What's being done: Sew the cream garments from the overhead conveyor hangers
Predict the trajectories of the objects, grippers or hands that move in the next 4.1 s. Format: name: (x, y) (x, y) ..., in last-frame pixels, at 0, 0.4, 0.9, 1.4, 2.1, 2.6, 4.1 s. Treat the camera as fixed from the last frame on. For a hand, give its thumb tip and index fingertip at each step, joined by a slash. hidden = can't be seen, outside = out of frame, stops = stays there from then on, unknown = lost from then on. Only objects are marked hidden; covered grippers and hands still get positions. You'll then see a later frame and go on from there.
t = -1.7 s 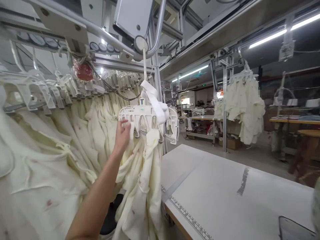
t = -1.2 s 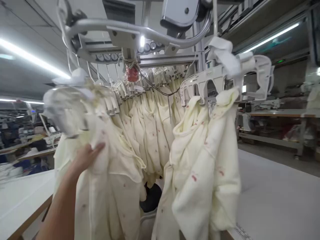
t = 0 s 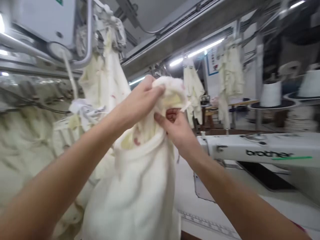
cream garment: (142, 170) (189, 220) (215, 230) outside (212, 213) (214, 216) (214, 206)
left hand: (158, 79)/(157, 90) (164, 184)/(168, 173) (216, 198)/(223, 202) (208, 204)/(218, 208) (208, 184)/(209, 184) (206, 177)/(207, 181) (205, 175)/(207, 176)
right hand: (156, 111)/(162, 111) (207, 198)/(206, 206) (232, 201)/(222, 190) (216, 204)/(219, 210) (217, 184)/(211, 186) (216, 180)/(218, 185) unknown

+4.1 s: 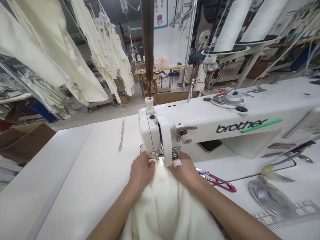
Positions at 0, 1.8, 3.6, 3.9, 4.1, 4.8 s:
cream garment: (165, 207) (151, 200) hidden hidden hidden hidden
left hand: (152, 159)/(155, 159) (156, 170)/(155, 166) unknown

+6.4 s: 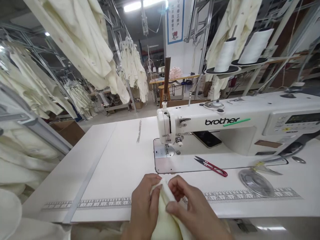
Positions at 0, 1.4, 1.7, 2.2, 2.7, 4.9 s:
cream garment: (167, 217) (170, 187) (171, 180) (169, 185) (170, 191) outside
left hand: (156, 185)/(161, 184) (164, 149)/(164, 150) (163, 149)/(165, 150) (162, 148)/(165, 148) (162, 147)/(164, 144) outside
right hand: (166, 190)/(169, 192) (173, 150)/(174, 153) stops

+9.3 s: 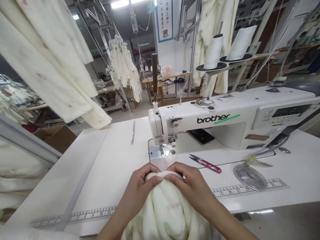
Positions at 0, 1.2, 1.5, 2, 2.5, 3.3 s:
cream garment: (165, 210) (167, 185) (166, 174) (165, 175) (166, 183) (166, 183)
left hand: (162, 175)/(160, 177) (158, 150)/(159, 152) (158, 149)/(160, 152) (158, 148)/(160, 149) (158, 147)/(160, 147) (158, 148)/(158, 151)
right hand: (167, 173)/(168, 180) (169, 151)/(170, 153) (169, 149)/(170, 153) (168, 149)/(169, 152) (171, 150)/(169, 152) (173, 143)/(170, 146)

